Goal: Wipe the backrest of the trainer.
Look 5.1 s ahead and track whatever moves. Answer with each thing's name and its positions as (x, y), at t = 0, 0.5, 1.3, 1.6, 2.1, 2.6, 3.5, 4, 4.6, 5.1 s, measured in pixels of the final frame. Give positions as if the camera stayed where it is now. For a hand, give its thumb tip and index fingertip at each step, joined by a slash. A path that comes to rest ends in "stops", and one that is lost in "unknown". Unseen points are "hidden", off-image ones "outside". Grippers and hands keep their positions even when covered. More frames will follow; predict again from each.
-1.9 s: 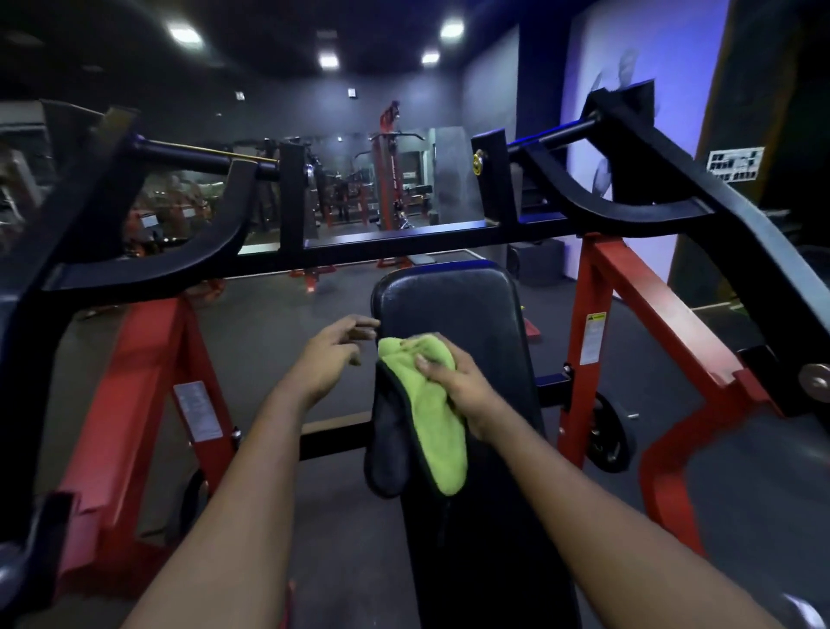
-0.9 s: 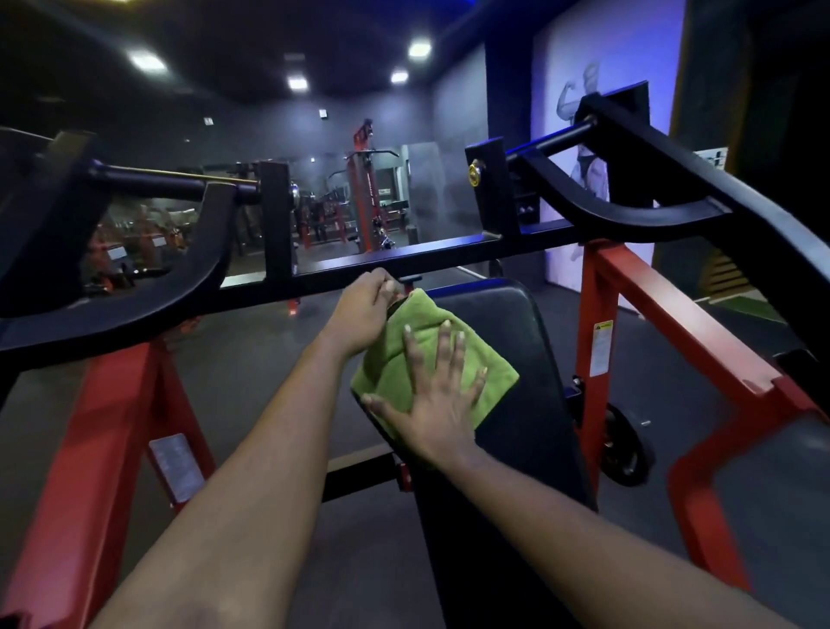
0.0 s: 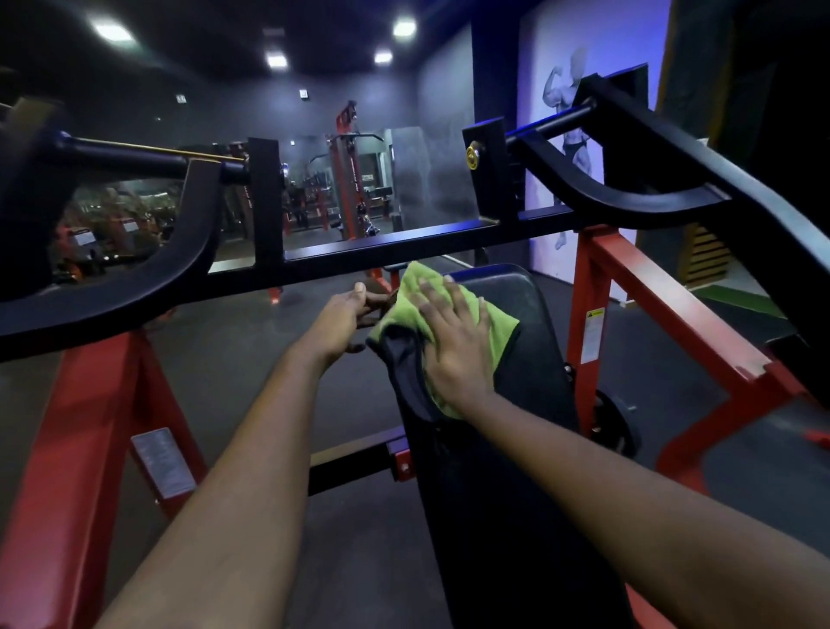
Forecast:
green and black microfiber cloth: (441, 337) (499, 305) (529, 330) (548, 400) (538, 343) (466, 429) (466, 469) (459, 409) (485, 509) (496, 392)
left hand: (361, 281)/(391, 299) (378, 299)/(392, 312) (403, 315)/(392, 288) (403, 313)/(393, 289) (398, 313)/(392, 294) (375, 319)/(394, 291) (379, 315)/(390, 296) (380, 317)/(392, 298) (398, 329)/(390, 297) (398, 330)/(390, 296)
right hand: (429, 340)/(408, 296) (463, 267)/(473, 241) (513, 313)/(530, 287) (536, 381)/(554, 353) (523, 312)/(532, 295) (425, 429)/(427, 390) (418, 467)/(422, 422) (398, 384)/(425, 343) (429, 489)/(459, 446) (449, 361)/(471, 327)

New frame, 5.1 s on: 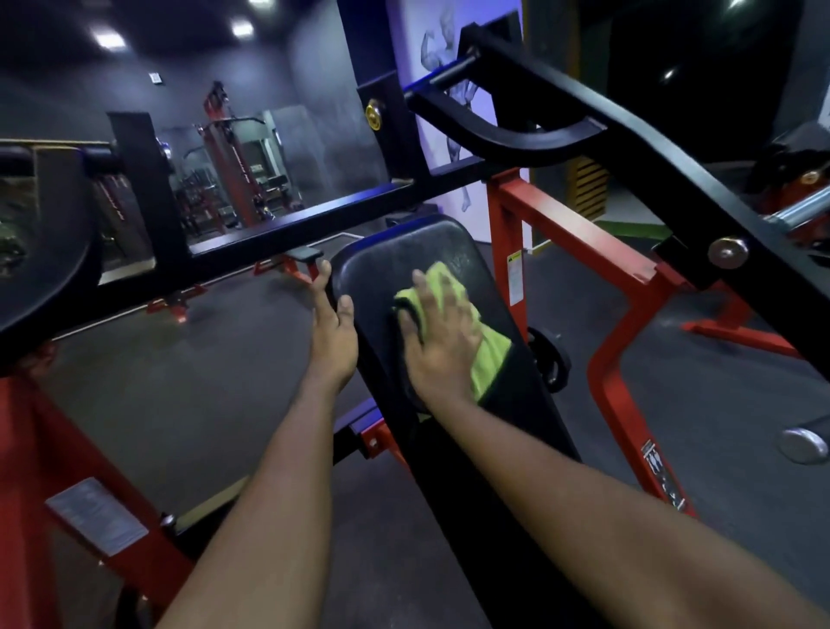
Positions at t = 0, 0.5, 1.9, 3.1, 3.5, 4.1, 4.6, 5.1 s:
green and black microfiber cloth: (453, 332) (469, 281) (528, 376) (512, 390) (452, 401) (449, 403) (472, 431) (541, 527)
left hand: (343, 295)/(326, 263) (338, 297)/(324, 265) (340, 305)/(325, 272) (338, 303)/(322, 271) (343, 302)/(324, 269) (345, 306)/(326, 273) (359, 335)/(328, 304) (361, 340)/(332, 309)
right hand: (402, 313)/(416, 276) (442, 232)/(462, 218) (511, 329)/(520, 318) (485, 344)/(496, 330) (398, 398)/(422, 347) (400, 373)/(427, 336) (425, 399)/(457, 370) (518, 476)/(534, 458)

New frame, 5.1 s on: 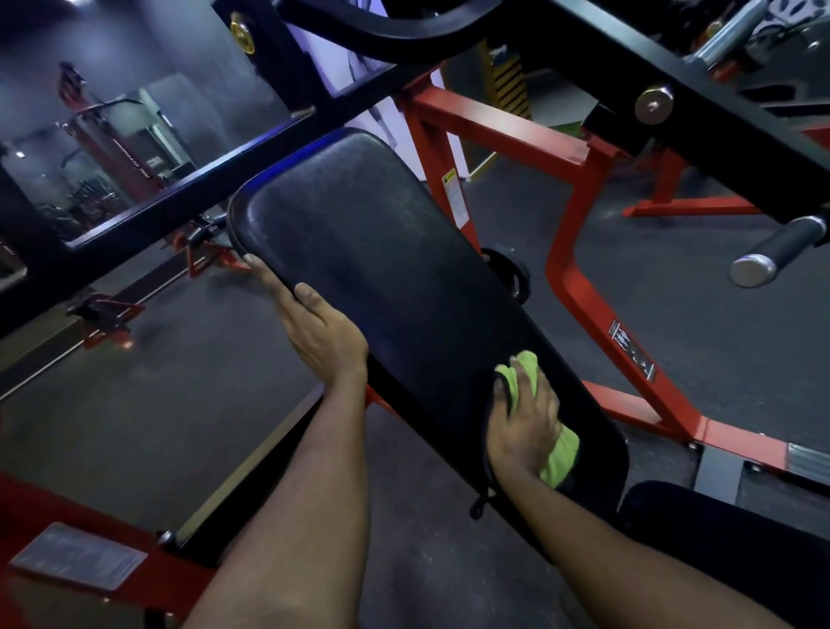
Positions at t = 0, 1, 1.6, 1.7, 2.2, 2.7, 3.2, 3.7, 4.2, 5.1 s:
green and black microfiber cloth: (533, 421) (461, 240) (500, 308) (439, 277) (499, 323) (472, 355) (507, 428) (409, 343) (548, 479) (504, 356)
left hand: (293, 285)/(249, 259) (297, 285)/(252, 260) (295, 285)/(251, 262) (296, 285)/(252, 262) (298, 287)/(252, 262) (300, 286)/(259, 263) (302, 284)/(258, 261) (310, 313)/(269, 285) (353, 346)/(312, 330) (347, 348)/(307, 329)
right hand: (500, 381)/(512, 361) (420, 210)/(432, 179) (459, 277)/(466, 252) (385, 265)/(390, 226) (454, 305)/(479, 270) (427, 321)/(440, 294) (462, 450)/(462, 385) (364, 362)/(361, 298) (503, 493)/(504, 434) (454, 344)/(461, 298)

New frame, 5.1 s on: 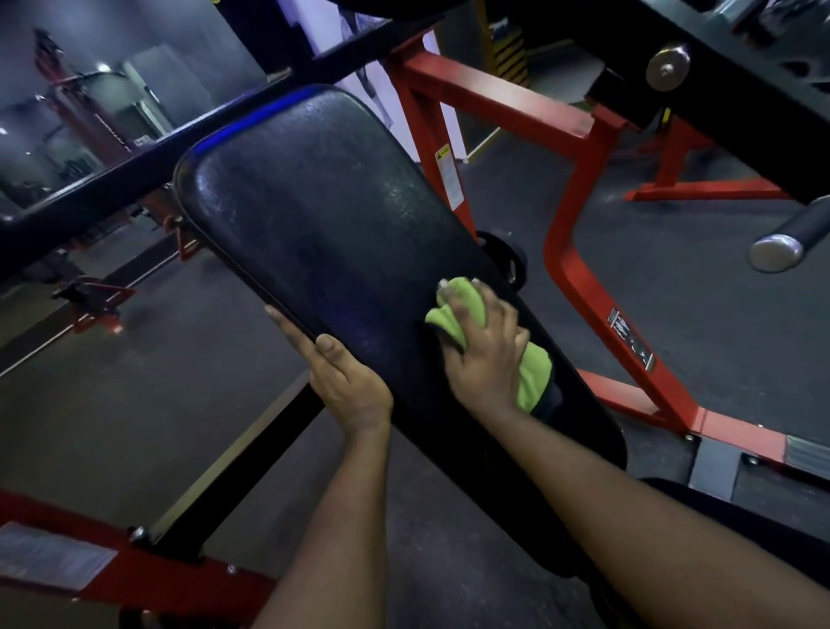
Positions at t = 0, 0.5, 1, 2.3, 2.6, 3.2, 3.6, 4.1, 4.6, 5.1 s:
green and black microfiber cloth: (494, 346) (424, 367) (397, 428) (273, 445) (254, 421) (348, 153) (298, 192) (268, 172) (313, 196) (405, 213)
left hand: (315, 337)/(269, 315) (275, 348)/(266, 316) (274, 329)/(255, 366) (264, 337)/(188, 290) (211, 296)/(93, 255) (95, 162)/(111, 154) (149, 181)/(176, 167) (117, 190)/(145, 184) (149, 206)/(174, 186) (196, 221)/(163, 176)
right hand: (440, 332)/(447, 281) (424, 316)/(412, 296) (387, 273)/(356, 297) (354, 363)/(373, 333) (334, 393)/(330, 329) (318, 113)/(311, 90) (223, 221)/(198, 158) (215, 214)/(177, 165) (262, 256)/(214, 192) (345, 223)/(350, 178)

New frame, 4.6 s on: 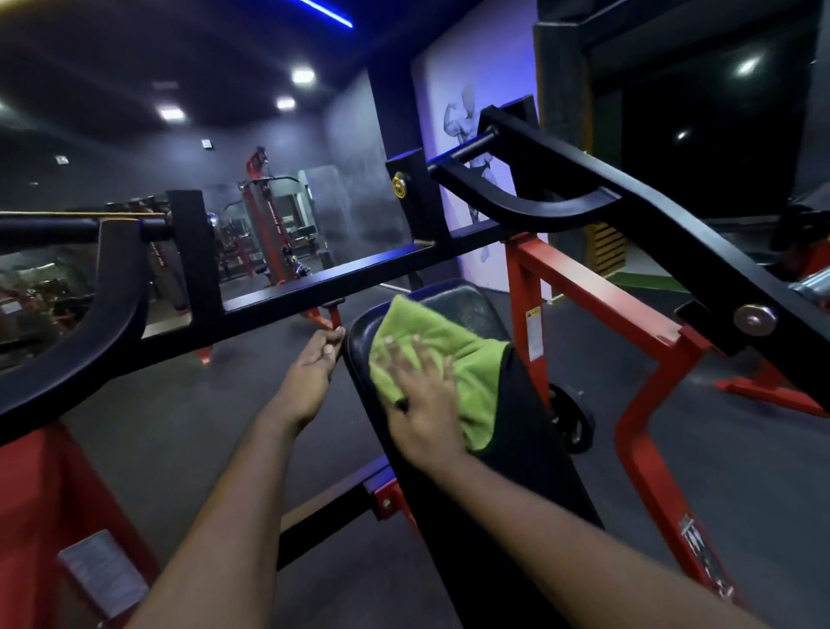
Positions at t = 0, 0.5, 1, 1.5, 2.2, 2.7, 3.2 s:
green and black microfiber cloth: (440, 371) (501, 397) (517, 405) (516, 420) (542, 440) (591, 471) (563, 546)
left hand: (332, 347)/(349, 335) (357, 366)/(347, 330) (354, 364)/(346, 332) (373, 390)/(345, 348) (381, 409)/(349, 367) (389, 423)/(355, 386) (410, 453)/(370, 425)
right hand: (391, 403)/(377, 352) (454, 392)/(466, 358) (502, 386)/(519, 361) (495, 414)/(509, 381) (530, 437)/(538, 402) (551, 445)/(574, 428) (517, 513)/(543, 482)

